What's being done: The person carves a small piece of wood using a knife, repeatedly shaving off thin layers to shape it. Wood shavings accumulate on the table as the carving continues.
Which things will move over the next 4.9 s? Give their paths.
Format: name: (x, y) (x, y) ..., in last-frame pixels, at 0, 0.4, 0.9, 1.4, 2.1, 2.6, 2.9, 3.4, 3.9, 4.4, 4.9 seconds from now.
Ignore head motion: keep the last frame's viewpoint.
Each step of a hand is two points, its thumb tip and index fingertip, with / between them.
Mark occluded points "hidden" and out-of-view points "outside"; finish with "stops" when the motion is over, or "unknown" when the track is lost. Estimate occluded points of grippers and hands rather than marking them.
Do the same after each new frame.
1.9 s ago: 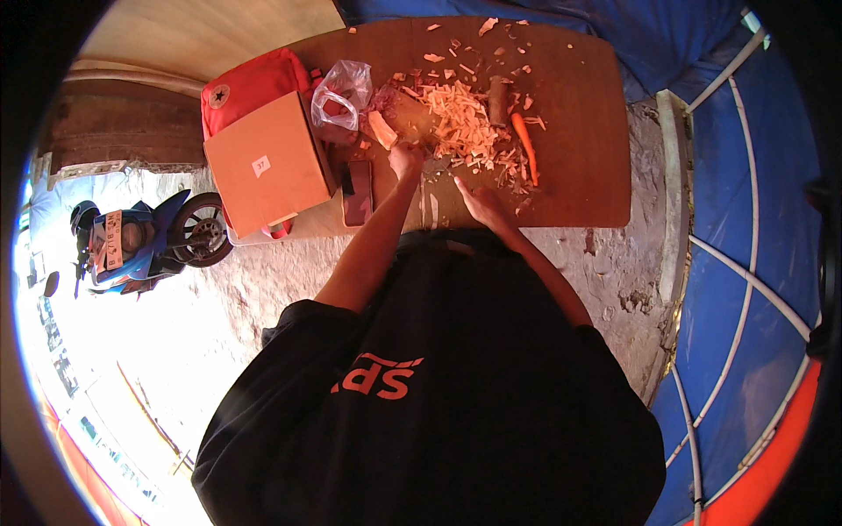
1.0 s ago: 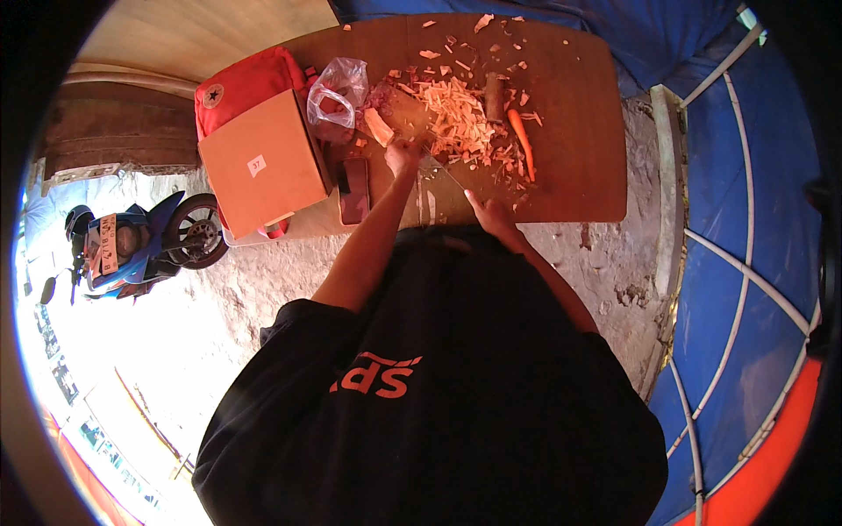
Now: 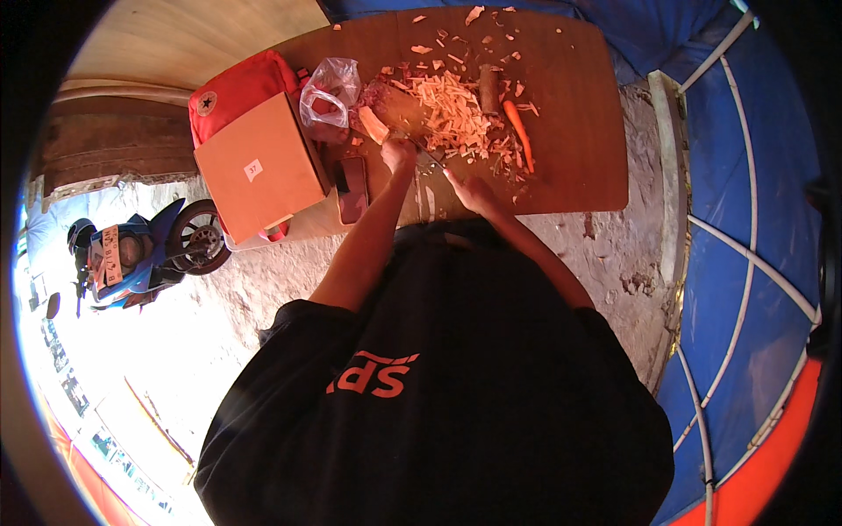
kitchen knife with a broad steel blade: (432, 159) (440, 161) (437, 164) (439, 167) (488, 156) (510, 170) (498, 164) (425, 156) (420, 154) (438, 141) (421, 152)
small pale wood-like sliver: (403, 135) (403, 136) (404, 138) (403, 138) (426, 133) hidden hidden hidden hidden hidden hidden
left hand: (406, 142)/(407, 144) (411, 140)/(410, 144) (407, 144)/(409, 144) (408, 145)/(409, 144) (430, 137)/(429, 137) (437, 112)/(428, 113) (440, 111)/(427, 110) (378, 126)/(373, 130) (377, 133)/(372, 137) (382, 134)/(379, 135) (380, 130)/(378, 130)
right hand: (450, 185)/(450, 176) (465, 191)/(466, 179) (451, 191)/(464, 190) (453, 193)/(460, 185) (500, 175)/(502, 204) (520, 196)/(516, 227) (512, 190)/(508, 219) (463, 174)/(486, 195) (451, 164)/(475, 189) (461, 161)/(483, 189) (452, 159)/(475, 188)

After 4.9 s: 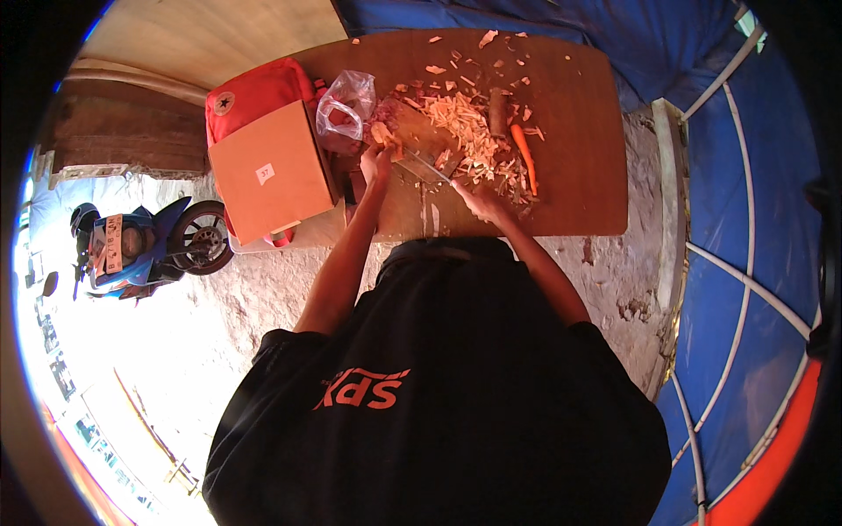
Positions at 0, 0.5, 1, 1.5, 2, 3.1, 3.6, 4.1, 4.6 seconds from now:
kitchen knife with a broad steel blade: (429, 170) (474, 153) (454, 171) (444, 165) (441, 166) (442, 174) (439, 178) (436, 177) (434, 170)
thin flat wood-like slice: (384, 137) (420, 146) (429, 149) (419, 148) stops
left hand: (390, 145)/(389, 146) (425, 147)/(423, 147) (440, 162)/(421, 146) (421, 156)/(418, 145) (423, 153)/(419, 150) (424, 176)/(426, 156) (417, 178)/(425, 161) stops
right hand: (458, 178)/(479, 208) (481, 171)/(490, 205) (468, 185)/(480, 218) (461, 180)/(475, 216) (454, 181)/(474, 201) (458, 187)/(473, 217) (454, 201)/(469, 220) (451, 193)/(464, 219) (447, 185)/(460, 210)

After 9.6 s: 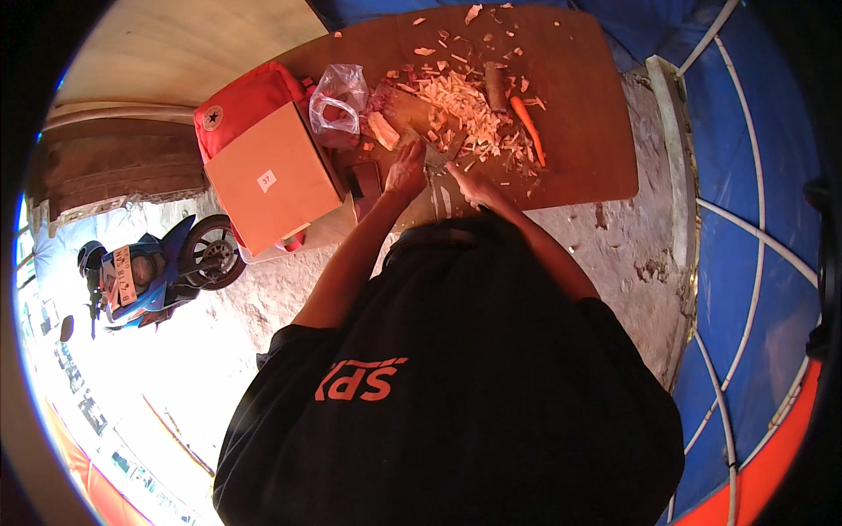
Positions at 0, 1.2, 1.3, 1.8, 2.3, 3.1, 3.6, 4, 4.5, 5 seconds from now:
kitchen knife with a broad steel blade: (438, 156) (441, 162) (438, 157) (448, 165) (444, 163) (447, 164) (444, 161) (446, 167) (455, 167) (444, 158)
right hand: (448, 165)/(470, 194) (453, 175)/(469, 199) (446, 166)/(467, 194) (475, 184)/(488, 202) (463, 179)/(464, 176) (467, 179)/(468, 182) (462, 179)/(465, 179) (463, 184)/(465, 181) (476, 184)/(477, 181) (464, 174)/(464, 172)

